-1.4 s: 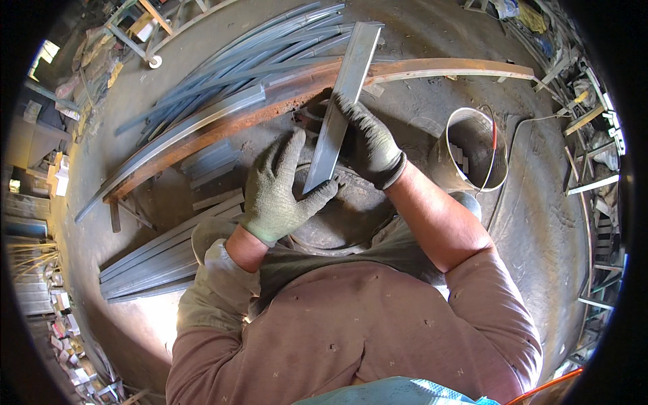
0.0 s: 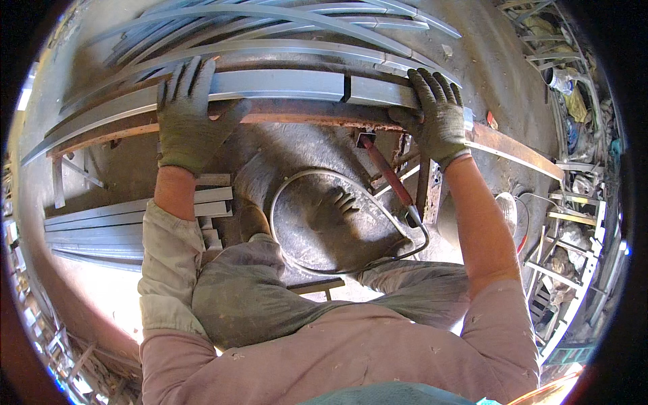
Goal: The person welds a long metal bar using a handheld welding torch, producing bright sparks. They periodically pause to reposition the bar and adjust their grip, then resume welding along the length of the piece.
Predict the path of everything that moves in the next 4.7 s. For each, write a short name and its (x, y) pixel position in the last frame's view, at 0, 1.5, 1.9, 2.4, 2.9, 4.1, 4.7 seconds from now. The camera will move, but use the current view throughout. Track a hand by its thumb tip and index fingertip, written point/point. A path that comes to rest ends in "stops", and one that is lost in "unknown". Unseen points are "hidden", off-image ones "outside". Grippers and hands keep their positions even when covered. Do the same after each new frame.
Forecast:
long steel tube: (172, 97) (167, 93) (159, 90) (151, 94) (133, 96) (200, 70) (200, 70)
red-handled welding torch: (390, 177) (390, 177) (392, 190) (474, 357) (566, 301) hidden (604, 163)
left hand: (244, 102)/(210, 60) (150, 102)/(160, 65) (146, 100)/(160, 67) (149, 96)/(158, 65) (136, 92)/(137, 67) (388, 168)/(386, 139) (356, 161)/(340, 125)
right hand: (395, 111)/(411, 69) (388, 179)/(394, 149) (389, 169)/(386, 142) (421, 234)/(407, 194) (503, 211)/(487, 187) (490, 159)/(473, 146) (467, 155)/(450, 144)

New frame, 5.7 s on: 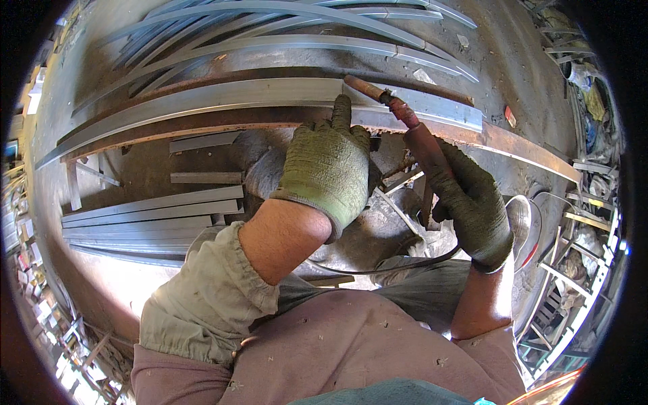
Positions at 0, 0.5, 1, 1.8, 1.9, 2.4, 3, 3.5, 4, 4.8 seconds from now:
red-handled welding torch: (423, 143) (419, 143) (419, 141) (420, 140) (420, 140) (420, 140) (421, 140) (421, 140) (424, 140) (415, 169)
left hand: (355, 163)/(349, 130) (355, 161)/(350, 136) (358, 166)/(348, 136) (356, 147)/(342, 109) (355, 149)/(341, 115) (355, 146)/(341, 114) (347, 164)/(347, 134) (356, 152)/(345, 112) (351, 155)/(340, 119) (396, 202)/(387, 153)
right hand: (434, 162)/(422, 149) (427, 163)/(418, 150) (429, 166)/(417, 147) (423, 163)/(417, 139) (424, 163)/(417, 139) (424, 164)/(418, 140) (431, 161)/(420, 149) (430, 164)/(420, 155) (433, 164)/(422, 151) (422, 194)/(419, 167)

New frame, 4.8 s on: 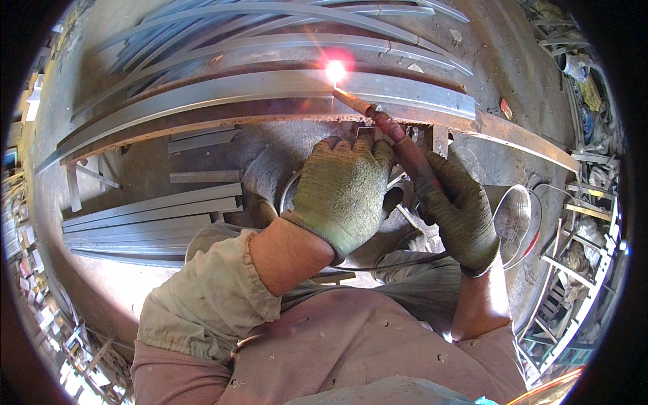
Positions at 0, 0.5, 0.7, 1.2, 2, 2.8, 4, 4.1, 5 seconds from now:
red-handled welding torch: (410, 155) (410, 153) (408, 153) (409, 153) (398, 168) (375, 165) (373, 163) (374, 163) (451, 150)
left hand: (393, 190)/(381, 141) (394, 191)/(382, 144) (393, 189)/(378, 144) (392, 189)/(382, 139) (374, 205)/(368, 166) (361, 201)/(349, 173) (371, 200)/(351, 178) (371, 201)/(351, 181) (305, 101)/(286, 62)
right hand: (418, 178)/(414, 154) (416, 178)/(412, 152) (415, 175)/(409, 152) (417, 177)/(410, 150) (402, 183)/(385, 192) (375, 184)/(373, 179) (378, 184)/(376, 179) (377, 184)/(375, 178) (452, 173)/(434, 166)

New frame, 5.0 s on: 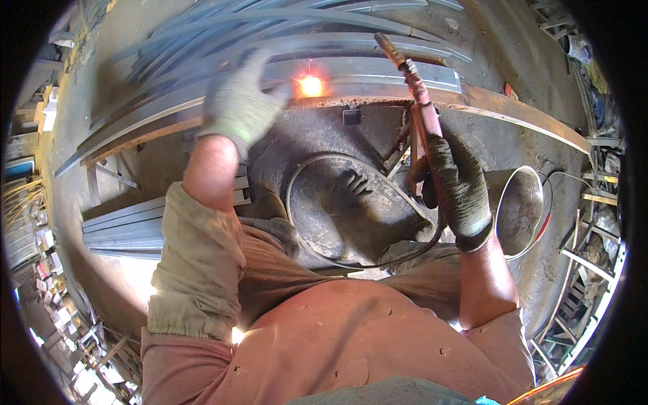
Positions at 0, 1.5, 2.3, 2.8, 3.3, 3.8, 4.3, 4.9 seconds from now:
short steel tube: (389, 73) (424, 102) (429, 96) (430, 79) (436, 79) stops
long steel tube: (171, 100) (198, 108) (205, 103) (197, 97) (213, 90) stops
red-handled welding torch: (428, 118) (446, 102) (459, 114) (457, 114) (435, 130) (415, 149) stops
left hand: (287, 90)/(270, 58) (280, 93)/(271, 80) (278, 99)/(277, 69) (276, 87)/(280, 59) (370, 150)/(354, 89) (411, 198)/(403, 135) (411, 197)/(409, 136) (413, 192)/(405, 130)
right hand: (429, 139)/(416, 137) (451, 119)/(434, 117) (464, 132)/(446, 130) (462, 133)/(445, 126) (441, 148)/(428, 148) (421, 166)/(415, 175) (422, 165)/(417, 178) (421, 161)/(416, 181)

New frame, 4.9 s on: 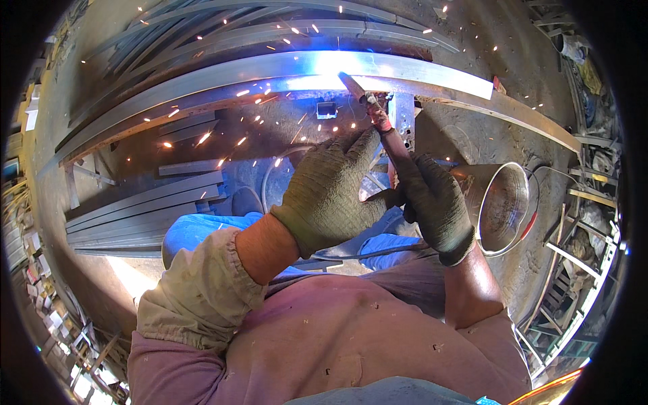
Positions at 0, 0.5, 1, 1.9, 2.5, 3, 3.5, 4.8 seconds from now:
red-handled welding torch: (395, 145) (395, 145) (397, 142) (397, 140) (398, 138) (398, 136) (397, 134) (397, 131)
left hand: (390, 194)/(383, 127) (391, 196)/(379, 134) (385, 194)/(382, 126) (385, 191)/(381, 126) (387, 193)/(380, 119) (384, 196)/(374, 119) stops
right hand: (400, 160)/(394, 179) (400, 158)/(394, 177) (401, 158)/(393, 171) (402, 157)/(394, 173) (404, 155)/(395, 171) (404, 153)/(394, 171) (401, 154)/(394, 169) (400, 152)/(393, 162)

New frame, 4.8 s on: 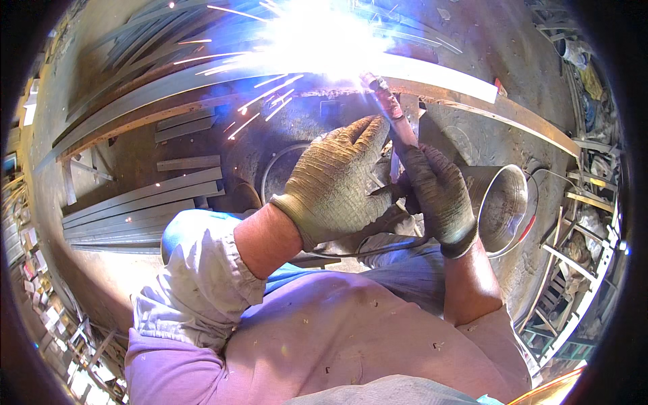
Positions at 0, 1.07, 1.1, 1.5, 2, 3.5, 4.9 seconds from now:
red-handled welding torch: (403, 132) (401, 129) (401, 129) (402, 128) (405, 126) (400, 123) (439, 116)
left hand: (387, 193)/(381, 117) (385, 190)/(381, 111) (385, 190)/(381, 110) (388, 190)/(381, 110) (388, 188)/(388, 109) (382, 184)/(387, 113) (239, 67)/(233, 55)
right hand: (406, 153)/(397, 163) (404, 149)/(394, 159) (404, 149)/(394, 159) (406, 147)/(394, 157) (407, 146)/(396, 155) (404, 144)/(394, 159) (446, 135)/(424, 147)

